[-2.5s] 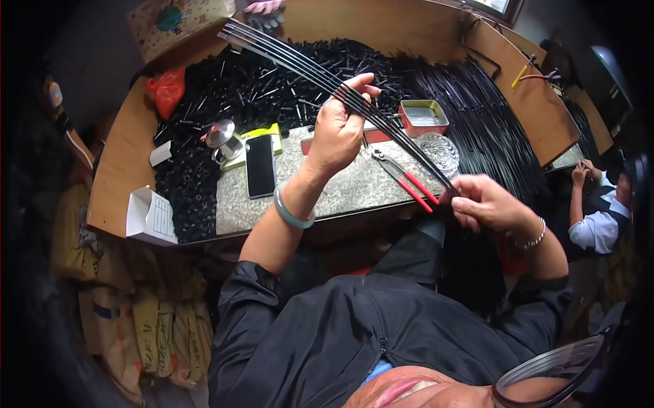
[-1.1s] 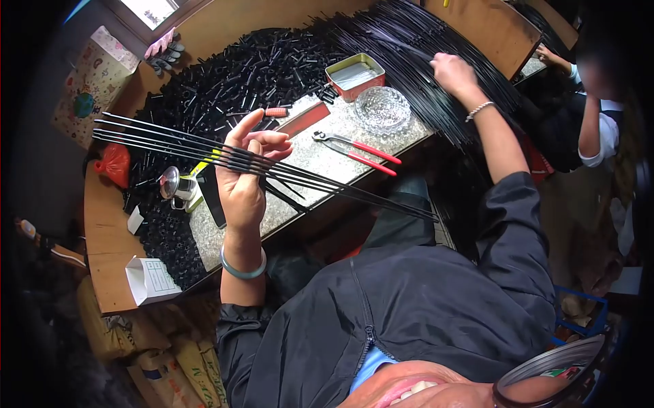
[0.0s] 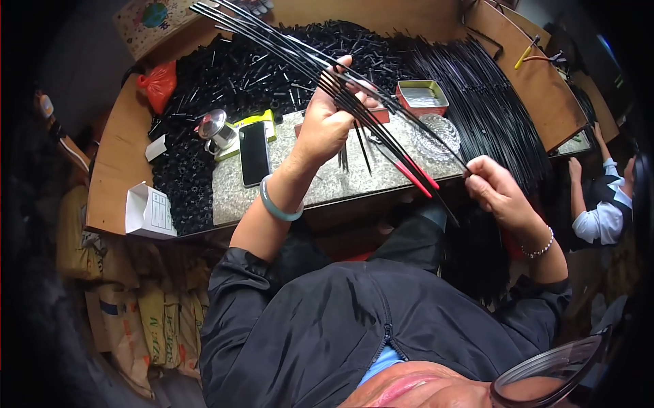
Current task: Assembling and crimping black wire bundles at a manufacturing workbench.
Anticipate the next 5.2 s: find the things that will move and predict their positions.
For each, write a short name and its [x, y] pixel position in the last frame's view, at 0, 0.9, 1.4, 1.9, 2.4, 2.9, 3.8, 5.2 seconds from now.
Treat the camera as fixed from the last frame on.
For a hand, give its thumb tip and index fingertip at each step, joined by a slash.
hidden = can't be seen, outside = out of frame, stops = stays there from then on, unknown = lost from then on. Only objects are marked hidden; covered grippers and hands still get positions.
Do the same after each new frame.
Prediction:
bundle of long black metal ribs: [342, 97] [304, 102] [349, 116] [357, 125] [348, 160] [346, 179] [352, 190] [351, 189]
left hand: [362, 98]/[351, 61] [311, 105]/[317, 64] [353, 122]/[368, 97] [363, 127]/[369, 110] [332, 110]/[335, 91] [363, 196]/[374, 183] [357, 202]/[387, 197] [361, 202]/[388, 194]
right hand: [471, 178]/[467, 176] [511, 124]/[497, 121] [388, 168]/[371, 163] [425, 195]/[406, 204] [390, 216]/[381, 210] [372, 218]/[372, 209] [414, 100]/[415, 96] [350, 113]/[350, 109]

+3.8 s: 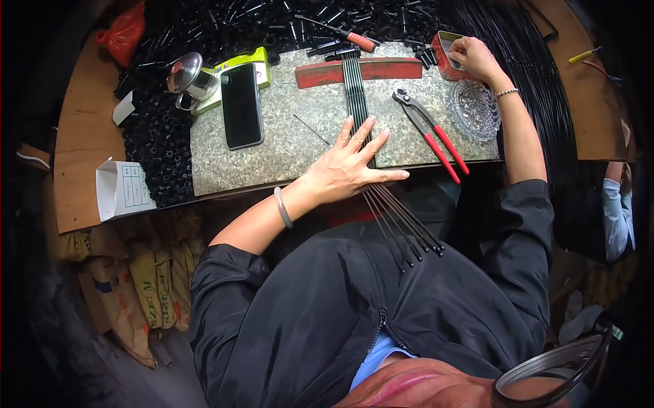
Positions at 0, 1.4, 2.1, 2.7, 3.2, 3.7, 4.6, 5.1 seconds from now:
right hand: [452, 55]/[454, 51] [372, 57]/[373, 52] [363, 58]/[365, 53] [360, 54]/[353, 50] [456, 54]/[457, 49] [449, 55]/[453, 54] [363, 51]/[367, 52] [363, 52]/[372, 54]

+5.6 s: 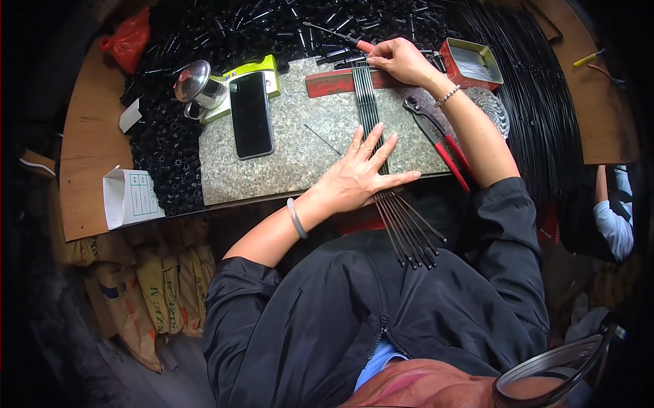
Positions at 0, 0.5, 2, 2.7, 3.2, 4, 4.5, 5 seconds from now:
bundle of long black metal ribs: [377, 163] [376, 162] [377, 159] [377, 161] [374, 150] [374, 146] [377, 149] [394, 184]
short thin silver wire: hidden hidden hidden hidden hidden [381, 57] [426, 58] [448, 220]
left hand: [382, 182]/[421, 174] [383, 183]/[422, 174] [386, 185]/[421, 173] [389, 188]/[421, 174] [382, 188]/[418, 170] [383, 204]/[399, 158] [398, 213]/[414, 164] [424, 225]/[444, 206]
right hand: [369, 60]/[375, 62] [370, 61]/[373, 61] [373, 58]/[369, 55] [365, 54]/[359, 50] [461, 63]/[463, 60] [394, 59]/[400, 59] [434, 65]/[435, 62] [465, 225]/[473, 224]

